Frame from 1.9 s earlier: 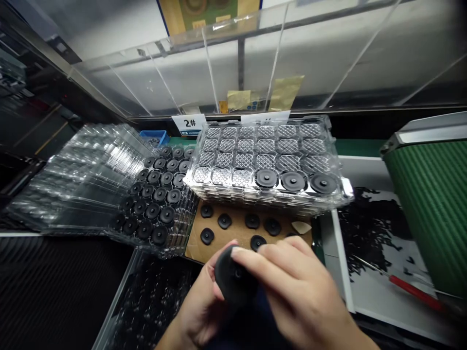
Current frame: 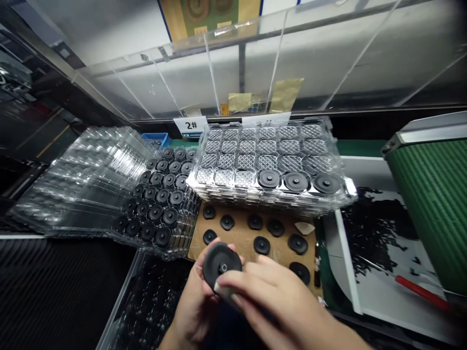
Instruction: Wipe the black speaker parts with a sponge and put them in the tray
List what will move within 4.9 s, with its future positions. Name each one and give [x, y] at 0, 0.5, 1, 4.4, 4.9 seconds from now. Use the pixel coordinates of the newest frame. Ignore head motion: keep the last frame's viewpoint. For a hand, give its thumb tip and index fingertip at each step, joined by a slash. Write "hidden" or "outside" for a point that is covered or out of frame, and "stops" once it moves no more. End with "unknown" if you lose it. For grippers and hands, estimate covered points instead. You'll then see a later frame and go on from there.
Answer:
cream wedge sponge: [223, 291] [253, 250] [240, 252] [262, 276] hidden
black speaker part: hidden hidden hidden [459, 216] [275, 289]
left hand: [218, 278]/[223, 243] [205, 283]/[216, 240] [217, 304]/[203, 239] [247, 283]/[252, 271] [249, 304]/[264, 252]
right hand: [227, 286]/[208, 282] [255, 244]/[248, 243] [236, 244]/[237, 242] [440, 227]/outside [270, 327]/[289, 256]

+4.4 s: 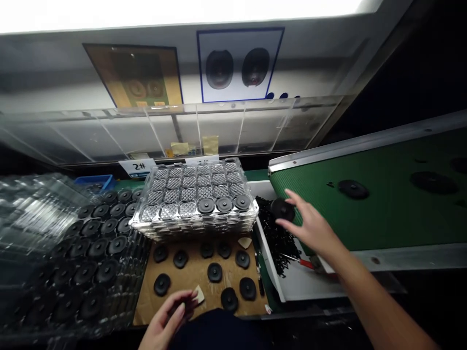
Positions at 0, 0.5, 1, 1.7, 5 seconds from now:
cream wedge sponge: [198, 296] hidden hidden [169, 270] hidden
black speaker part: [282, 211] [190, 290] [164, 281] [151, 284] [171, 301]
left hand: [182, 306]/[191, 296] [166, 308]/[189, 267] [138, 292]/[167, 260] [129, 284]/[151, 265] [169, 271]/[190, 278]
right hand: [280, 219]/[287, 193] [187, 325]/[197, 260] [166, 307]/[174, 253] [200, 263]/[197, 258] [167, 281]/[158, 285]

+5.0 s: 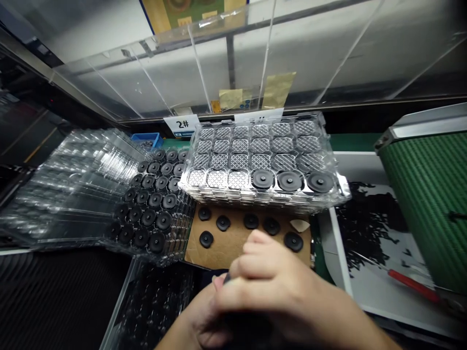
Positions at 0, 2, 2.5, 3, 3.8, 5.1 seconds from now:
cream wedge sponge: hidden [263, 267] [230, 258] [227, 263] [223, 272] [241, 257]
black speaker part: [237, 306] [222, 273] [235, 287] [225, 274] [214, 258] [201, 272]
left hand: [230, 265]/[257, 279] [207, 281]/[228, 244] [231, 281]/[237, 259] unknown
right hand: [238, 296]/[224, 294] [261, 252]/[251, 247] [237, 272]/[215, 271] [233, 270]/[213, 265] [218, 264]/[200, 258] [234, 258]/[233, 251]

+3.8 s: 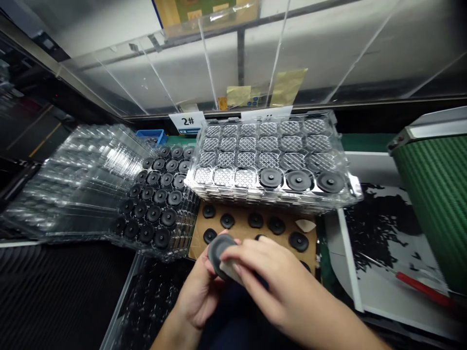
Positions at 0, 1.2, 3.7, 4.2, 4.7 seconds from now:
cream wedge sponge: [230, 270] [245, 256] [243, 252] stops
black speaker part: [223, 257] [211, 270] [146, 281] hidden hidden
left hand: [221, 252]/[227, 241] [189, 259]/[221, 247] [151, 279]/[150, 278] unknown
right hand: [230, 262]/[212, 257] [239, 257]/[237, 250] unknown

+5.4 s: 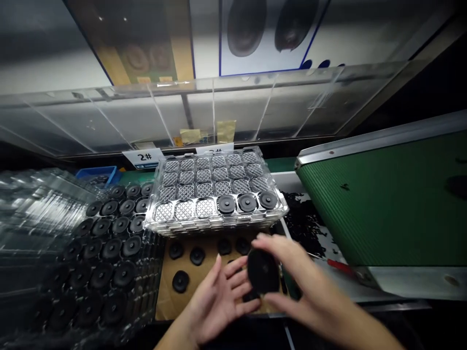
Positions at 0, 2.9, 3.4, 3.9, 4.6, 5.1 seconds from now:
black speaker part: hidden hidden [322, 265] outside outside [165, 329]
right hand: [272, 277]/[266, 234] [298, 229]/[299, 227] [321, 260]/[313, 252] outside/[254, 333] outside/[192, 328] [210, 289]/[210, 281]

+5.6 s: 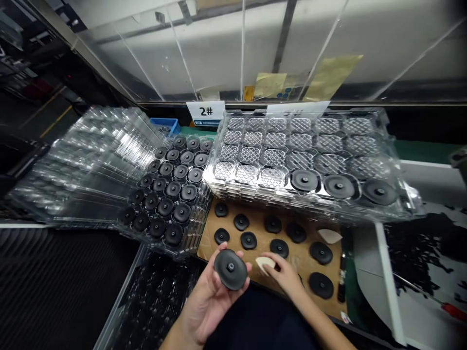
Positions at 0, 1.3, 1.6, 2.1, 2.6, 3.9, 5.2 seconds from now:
cream wedge sponge: [265, 263] [251, 264] [291, 308] [268, 337] [266, 330] [257, 284] [259, 277]
black speaker part: [231, 269] [264, 336] [252, 323] [267, 324] outside [273, 325] [273, 346]
left hand: [216, 271]/[224, 247] outside/[271, 290] [247, 342]/[254, 279] outside/[265, 282] outside/[296, 334] [260, 338]/[256, 274] outside/[273, 298]
right hand: [260, 257]/[260, 255] [284, 301]/[259, 283] [297, 295]/[284, 284] outside/[254, 338] outside [309, 333]/[276, 311] [307, 316]/[279, 309]

